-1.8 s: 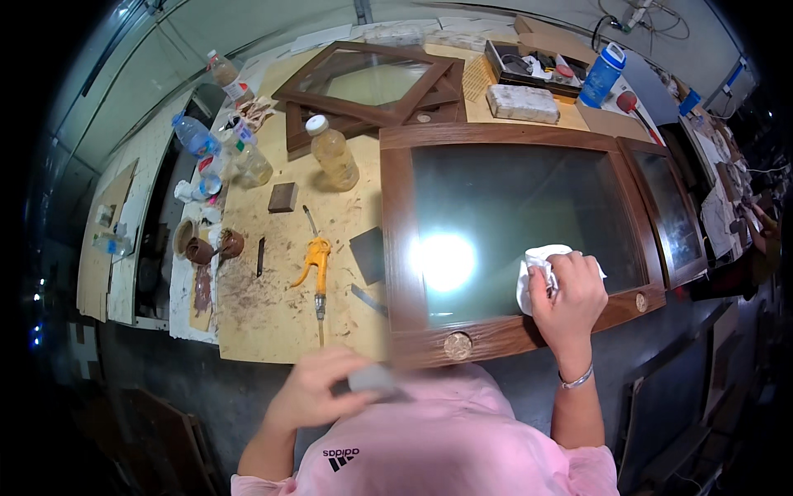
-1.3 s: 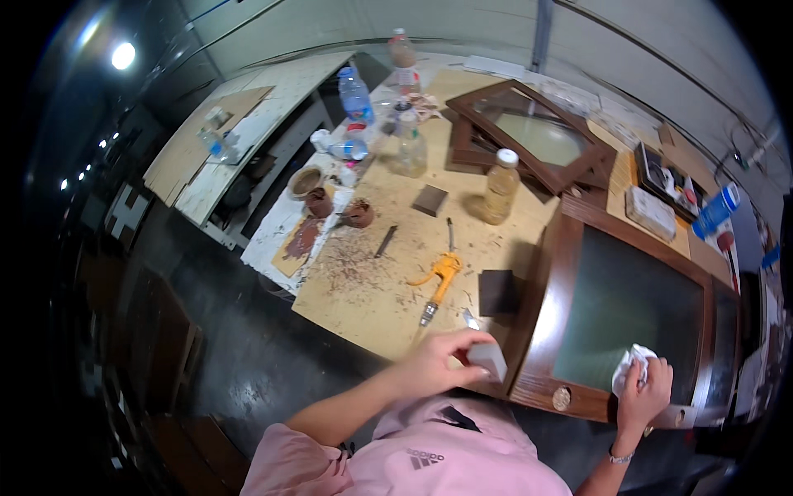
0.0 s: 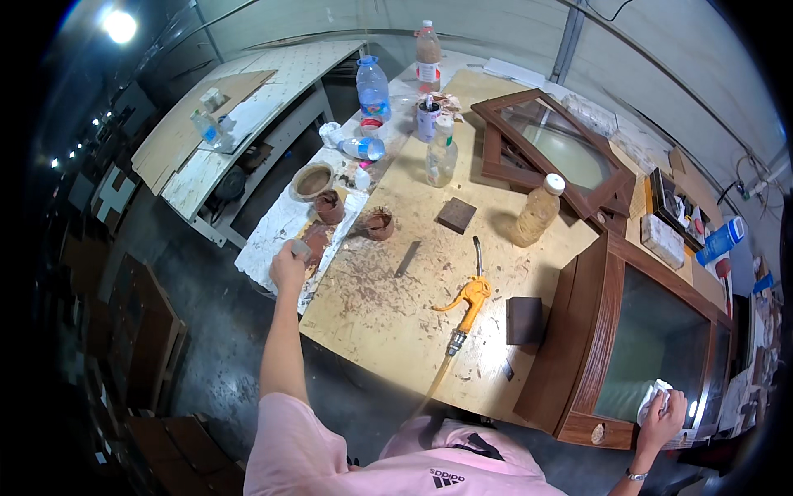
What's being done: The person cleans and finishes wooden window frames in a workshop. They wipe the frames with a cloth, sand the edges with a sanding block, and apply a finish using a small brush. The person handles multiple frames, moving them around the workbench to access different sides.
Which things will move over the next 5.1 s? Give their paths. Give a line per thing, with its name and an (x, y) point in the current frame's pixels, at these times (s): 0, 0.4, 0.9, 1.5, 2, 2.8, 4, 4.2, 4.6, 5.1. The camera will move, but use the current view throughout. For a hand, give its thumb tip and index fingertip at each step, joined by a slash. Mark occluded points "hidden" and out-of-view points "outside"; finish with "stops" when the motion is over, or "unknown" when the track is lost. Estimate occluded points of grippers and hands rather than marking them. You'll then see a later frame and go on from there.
grey sanding block: (301, 250) (300, 238) (575, 230) (642, 271) (707, 317) (659, 282) (590, 261) stops
white cloth: (653, 399) (651, 401) (651, 400) (661, 405) (682, 415) (679, 419) (676, 283) (644, 252) (722, 316) (649, 261)
left hand: (302, 255)/(294, 242) (304, 242)/(304, 238) (573, 230)/(574, 216) (646, 265)/(643, 265) (700, 323)/(712, 311) (653, 286)/(667, 273) (592, 257)/(588, 251) stops
right hand: (663, 394)/(667, 397) (658, 397)/(662, 400) (646, 396)/(652, 401) (643, 412)/(649, 405) (674, 432)/(677, 425) (672, 433)/(677, 425) (665, 300)/(665, 292) (638, 279)/(638, 272) (721, 324)/(722, 319) (628, 265)/(627, 266)

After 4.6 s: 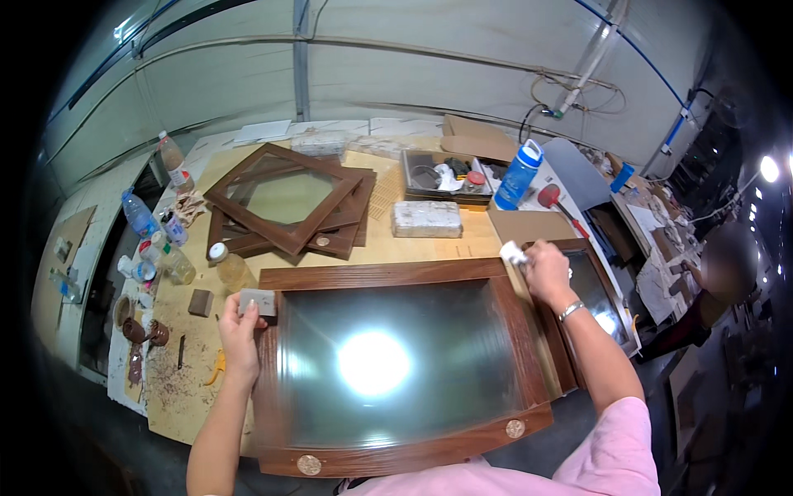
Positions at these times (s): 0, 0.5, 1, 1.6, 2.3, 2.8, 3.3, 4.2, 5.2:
grey sanding block: (258, 303) (249, 304) (248, 307) (316, 311) (533, 334) (488, 237) (436, 232) (453, 237) (431, 222)
white cloth: (517, 255) (330, 270) (336, 272) (576, 342) (527, 462) (524, 443) (474, 259) (559, 418) (491, 292)
left hand: (250, 303)/(253, 296) (244, 302)/(245, 296) (242, 306)/(245, 299) (315, 319)/(311, 300) (528, 351)/(534, 335) (488, 251)/(481, 238) (441, 231)/(434, 231) (459, 237)/(447, 232) (435, 218)/(430, 216)
right hand: (522, 264)/(519, 258) (296, 289)/(301, 289) (311, 296)/(310, 291) (579, 332)/(574, 327) (529, 448)/(527, 445) (528, 431)/(526, 429) (486, 263)/(489, 256) (559, 397)/(563, 399) (501, 295)/(501, 295)

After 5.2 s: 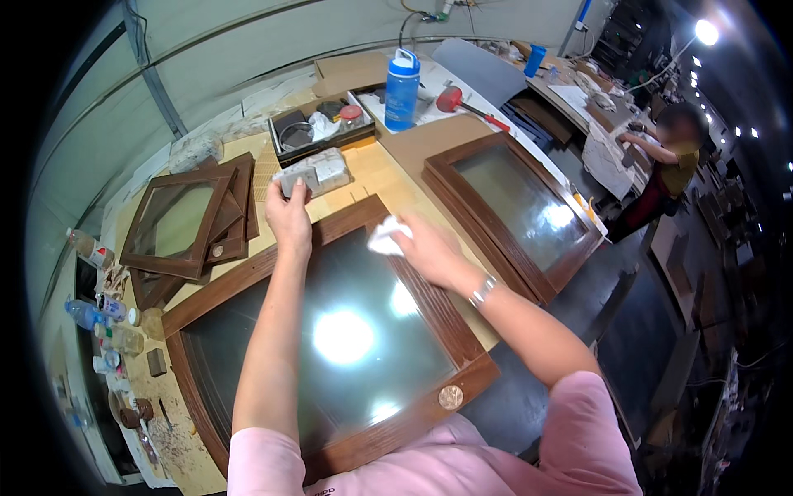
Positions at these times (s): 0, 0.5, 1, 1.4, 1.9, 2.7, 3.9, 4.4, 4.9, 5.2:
grey sanding block: (299, 184) (310, 182) (304, 184) (305, 184) (307, 184) (300, 188) (291, 185) (236, 279) (194, 399) (185, 462)
white cloth: (389, 236) (450, 312) (387, 249) (376, 236) (395, 212) (422, 229) (477, 355) (451, 358) (372, 409) (544, 387)
right hand: (400, 235)/(403, 234) (458, 306)/(468, 312) (399, 268)/(390, 254) (387, 231)/(389, 219) (393, 223)/(387, 218) (387, 232)/(388, 226) (459, 395)/(446, 381) (386, 423)/(389, 413) (344, 447)/(341, 438) (525, 378)/(518, 369)

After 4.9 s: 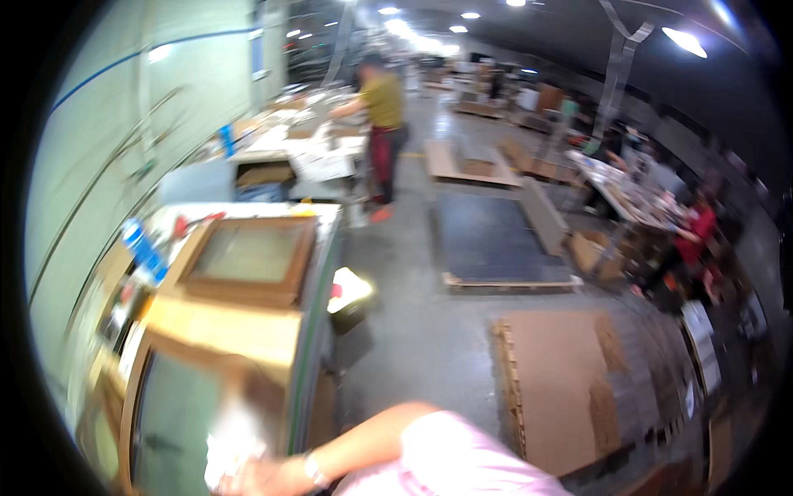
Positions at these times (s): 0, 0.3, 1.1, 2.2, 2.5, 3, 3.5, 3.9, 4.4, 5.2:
grey sanding block: outside hidden outside (243, 491) (241, 467) outside outside outside outside outside
white cloth: (233, 451) (307, 341) (182, 331) (183, 335) (183, 336) (222, 426) (285, 339) (247, 351) (248, 350) (229, 337)
right hand: (246, 492)/(240, 487) (283, 351)/(273, 351) (172, 369)/(168, 370) (172, 370)/(166, 371) (173, 371)/(166, 373) (254, 469)/(232, 471) (268, 337)/(262, 330) (236, 370)/(224, 352) (239, 366)/(227, 352) (214, 354)/(212, 347)

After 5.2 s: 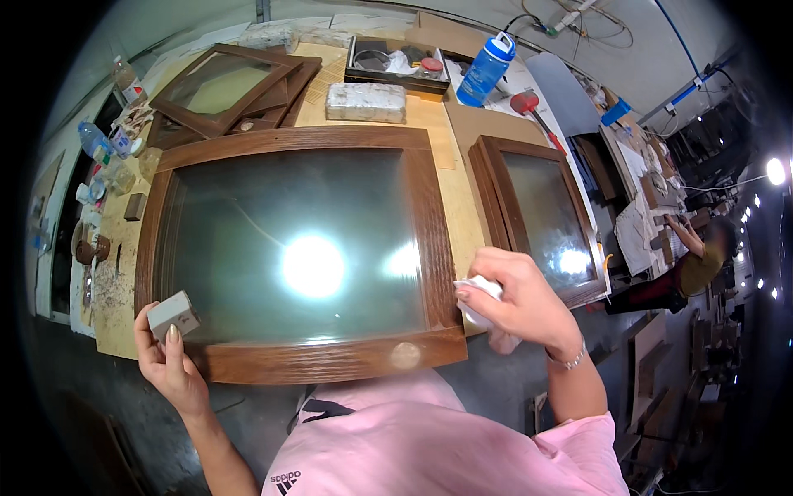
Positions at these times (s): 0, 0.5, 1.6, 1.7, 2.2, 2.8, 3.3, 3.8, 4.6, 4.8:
grey sanding block: (174, 317) (296, 408) (348, 326) (347, 326) (345, 328) (347, 327) (289, 295) (121, 266) stops
white cloth: (484, 304) hidden (174, 365) (134, 360) (146, 355) (125, 342) (178, 297) stops
small putty knife: hidden (84, 286) (84, 286) (84, 286) (84, 286) (84, 286) (73, 270) (83, 255) stops
left hand: (169, 331)/(154, 302) (294, 438)/(274, 366) (150, 362)/(137, 347) (146, 362)/(124, 345) (160, 363)/(147, 340) (127, 340)/(118, 325) (93, 278)/(87, 267) (95, 256)/(96, 258) (97, 252)/(98, 250) (97, 253)/(98, 252)
right hand: (461, 307)/(465, 292) (302, 428)/(270, 359) (351, 342)/(339, 314) (350, 341)/(337, 314) (347, 347)/(335, 313) (338, 341)/(335, 318) (286, 315)/(297, 301) (130, 279)/(142, 266) (127, 261)/(127, 244) (119, 258)/(117, 233)

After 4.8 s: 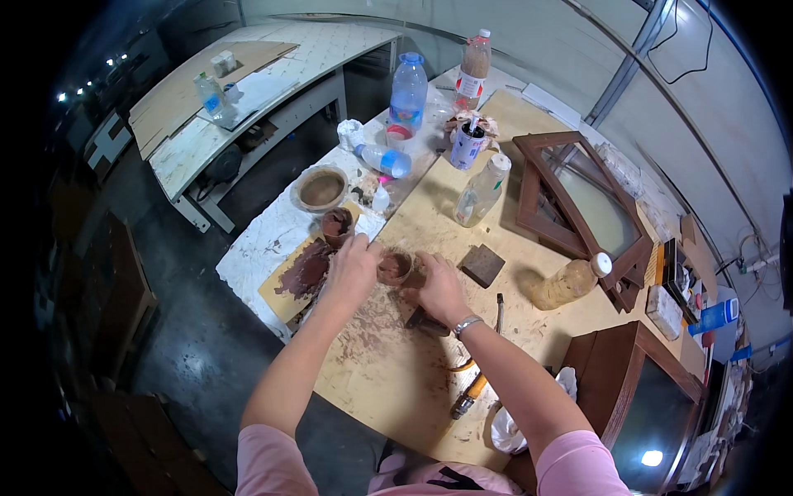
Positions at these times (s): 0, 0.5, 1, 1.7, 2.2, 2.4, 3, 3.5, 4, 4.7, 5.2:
small putty knife: (380, 259) (384, 261) (385, 264) (377, 275) (402, 289) (446, 322) (708, 471) (683, 492) stops
left hand: (377, 259)/(375, 257) (373, 269)/(370, 268) (368, 265)/(364, 265) (358, 274)/(362, 273) (365, 281)/(373, 276) (414, 301)/(422, 290) (677, 451)/(679, 442) (662, 470)/(659, 469) stops
right hand: (407, 292)/(419, 257) (395, 290)/(405, 259) (393, 290)/(406, 261) (474, 285)/(473, 264) (519, 421)/(527, 398) (535, 425)/(539, 414) outside (649, 495)/(649, 488) stops

